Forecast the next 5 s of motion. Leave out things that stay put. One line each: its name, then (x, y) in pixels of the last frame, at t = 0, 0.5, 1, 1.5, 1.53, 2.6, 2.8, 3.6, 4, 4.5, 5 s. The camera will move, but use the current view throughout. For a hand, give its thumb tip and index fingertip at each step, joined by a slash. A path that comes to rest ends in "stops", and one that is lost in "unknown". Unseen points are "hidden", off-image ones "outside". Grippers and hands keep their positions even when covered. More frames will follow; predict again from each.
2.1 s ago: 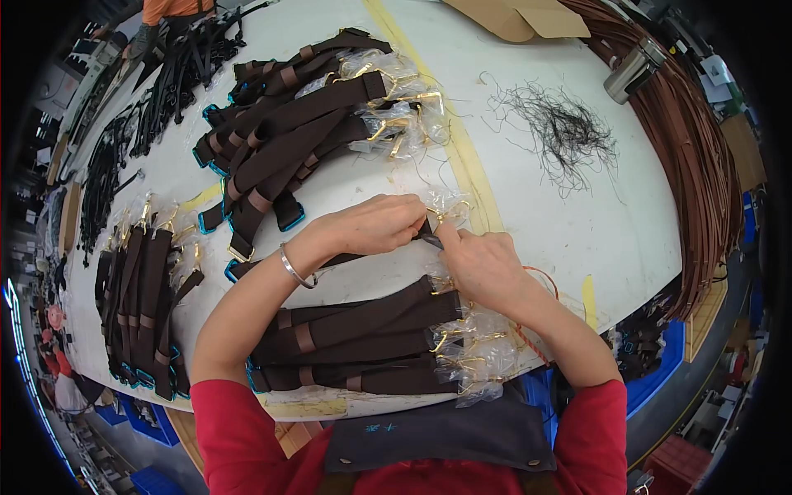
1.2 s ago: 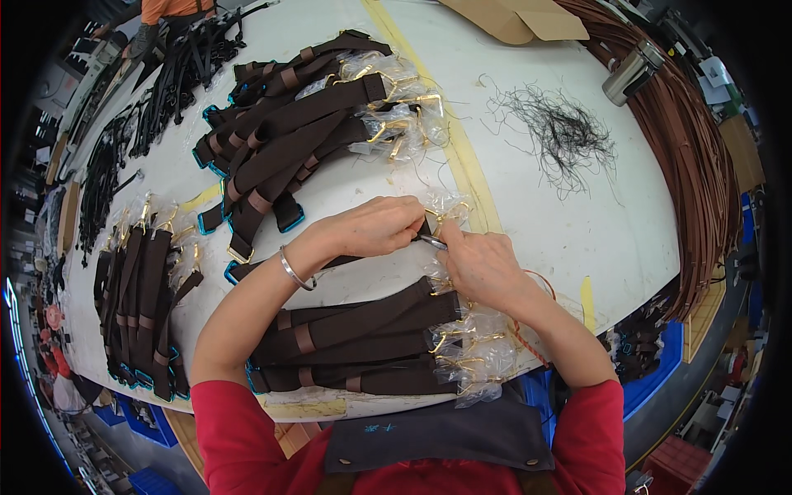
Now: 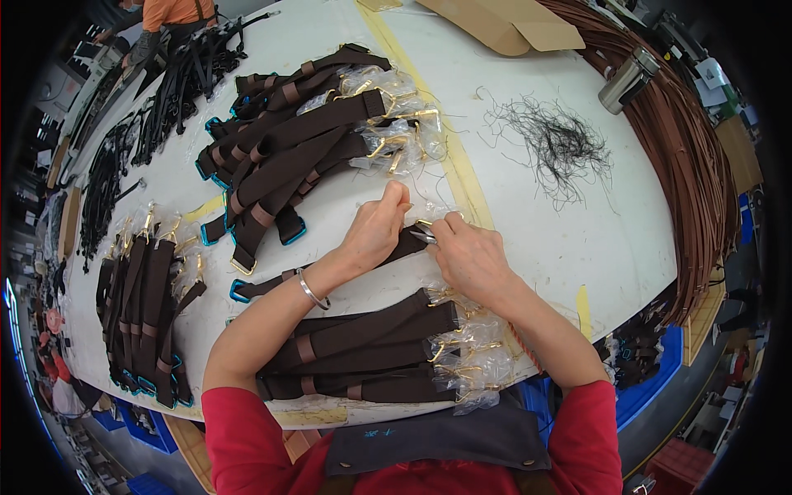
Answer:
left hand: (404, 204)/(400, 203) (405, 197)/(404, 192) (406, 192)/(406, 182) (399, 225)/(398, 218) (399, 225)/(398, 219) (400, 216)/(395, 212) (401, 214)/(395, 212) (399, 211)/(394, 210) (399, 209)/(393, 203) (396, 215)/(393, 213) (398, 213)/(394, 212)

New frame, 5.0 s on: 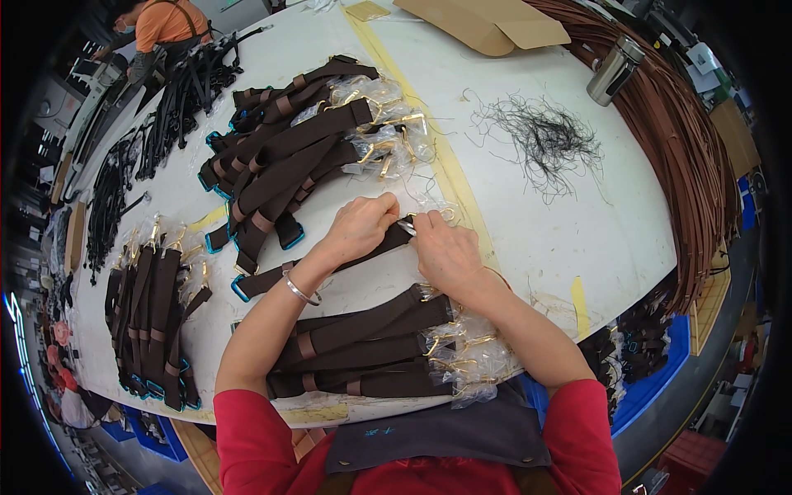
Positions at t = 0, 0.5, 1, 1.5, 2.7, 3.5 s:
small metal thread snips on an orange cord: (410, 228) (414, 231) (477, 194) (514, 251) (512, 193) (524, 189)
brown strap with blue buckle and gold clasp: (337, 261) (339, 259) (329, 233) (329, 321) hidden hidden
bunch of brown straps with gold clasps: (369, 348) (369, 348) (369, 348) (369, 348) (348, 355) (91, 303)
left hand: (391, 215)/(388, 214) (399, 192)/(393, 191) (306, 263)/(304, 236) (324, 390)/(300, 314) (316, 372)/(305, 353) (95, 327)/(88, 308)
right hand: (425, 244)/(425, 232) (428, 239)/(431, 221) (455, 207)/(462, 214) (496, 266)/(493, 254) (501, 205)/(493, 197) (505, 203)/(499, 197)

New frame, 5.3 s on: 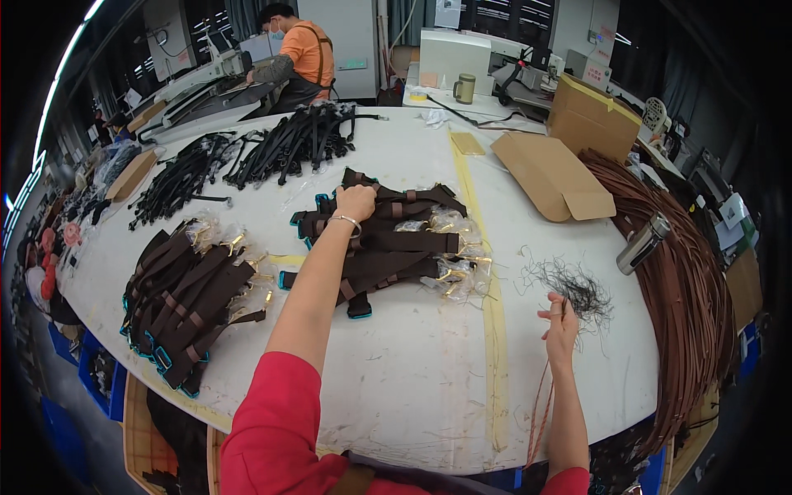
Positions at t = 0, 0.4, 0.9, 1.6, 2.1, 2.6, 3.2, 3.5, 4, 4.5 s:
small metal thread snips on an orange cord: (563, 308) (490, 269) (521, 264) (489, 363) (484, 366) (478, 366) (470, 362) (467, 363) (461, 366) (457, 368)
brown strap with blue buckle and gold clasp: (396, 196) (438, 197) (435, 219) (390, 375) (383, 376) stops
left hand: (367, 201)/(369, 201) (410, 169)/(411, 167) (365, 234)/(363, 229) (378, 368)/(380, 356) (432, 382)/(429, 368) (435, 381)/(431, 378) (428, 385)/(426, 377) (428, 384)/(429, 378) (430, 372)/(428, 373) (433, 370)/(430, 371)
right hand: (557, 300)/(552, 294) (468, 268)/(479, 253) (502, 264)/(503, 264) (480, 370)/(485, 365) (480, 371)/(479, 362) (478, 371)/(476, 361) (470, 370)/(473, 363) (468, 372)/(471, 363) (465, 373)/(462, 365) (462, 375)/(459, 367)

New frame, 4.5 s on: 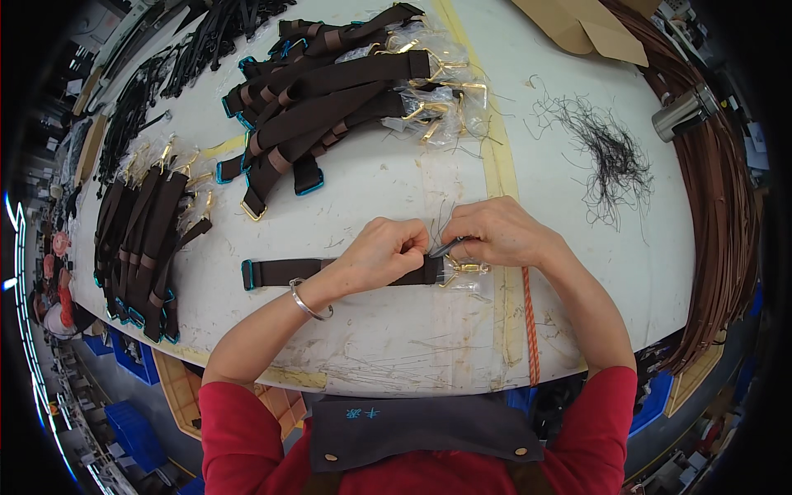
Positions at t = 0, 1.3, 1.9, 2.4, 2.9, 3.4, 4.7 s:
small metal thread snips on an orange cord: (450, 246) (474, 291) (495, 274) (490, 250) stops
brown strap with blue buckle and gold clasp: (350, 270) (354, 273) (369, 255) (367, 260) stops
left hand: (416, 251)/(413, 253) (449, 199)/(452, 204) (431, 245)/(445, 232) (422, 246)/(429, 241) (419, 247)/(434, 241) (432, 231)/(426, 231) (421, 227)/(424, 229)
right hand: (457, 256)/(454, 244) (481, 299)/(480, 278) (496, 286)/(499, 265) (492, 263)/(492, 244) (490, 261)/(492, 241) (487, 262)/(490, 242) (491, 268)/(493, 245)

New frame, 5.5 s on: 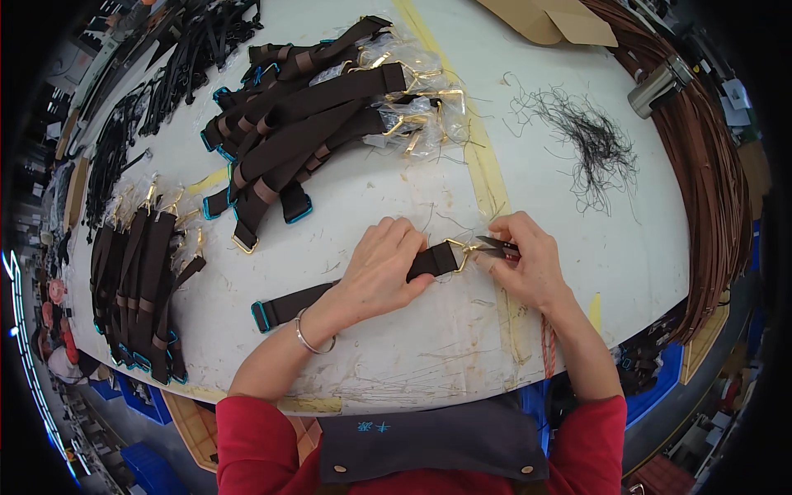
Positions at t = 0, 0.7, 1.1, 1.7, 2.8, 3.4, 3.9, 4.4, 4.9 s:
small metal thread snips on an orange cord: (500, 249) (490, 267) (493, 263) (496, 267) (494, 271) (481, 292) (456, 277) stops
left hand: (420, 274)/(422, 246) (426, 272)/(428, 274) (418, 279)/(428, 277) (423, 279)/(428, 279) (420, 282)/(427, 280) stops
right hand: (482, 257)/(493, 232) (471, 276)/(478, 262) (467, 275)/(478, 261) (468, 277)/(481, 264) (469, 279)/(477, 267) (472, 280)/(462, 248) (445, 283)/(441, 268) stops

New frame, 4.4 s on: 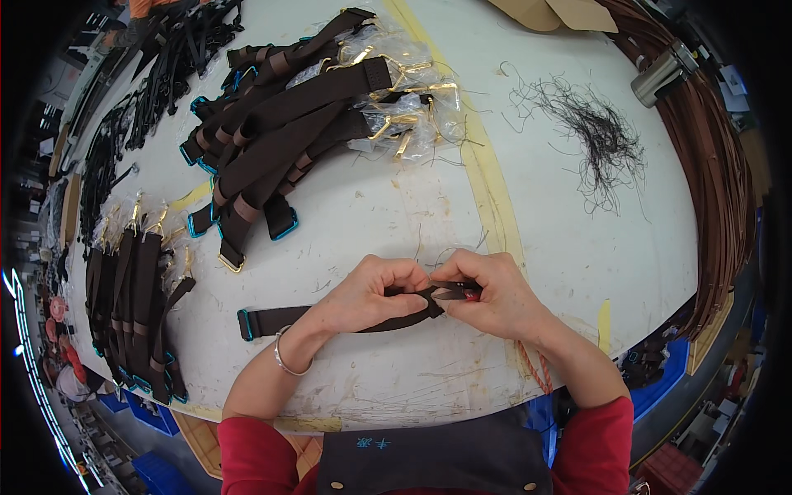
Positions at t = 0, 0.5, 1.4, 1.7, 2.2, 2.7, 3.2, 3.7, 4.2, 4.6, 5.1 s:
small metal thread snips on an orange cord: (458, 291) (455, 292) (443, 291) (448, 291) (445, 293) (437, 293) (476, 270) (471, 286) (469, 290) (447, 286) (447, 285)
left hand: (422, 303)/(422, 301) (422, 304)/(422, 302) (419, 304)/(422, 302) (419, 305)/(420, 302) (420, 306)/(421, 303) (416, 305)/(430, 295) (409, 283)/(418, 278) (408, 279)/(421, 273) (414, 290)/(422, 282) (409, 283)/(413, 272) (410, 284)/(414, 271)
right hand: (440, 302)/(443, 282) (441, 305)/(439, 282) (441, 304)/(435, 283) (444, 303)/(434, 284) (439, 305)/(438, 286) (440, 305)/(444, 284) (454, 292)/(455, 242) (442, 310)/(433, 269) (453, 303)/(462, 284) (448, 298)/(461, 292) (449, 297)/(461, 288)

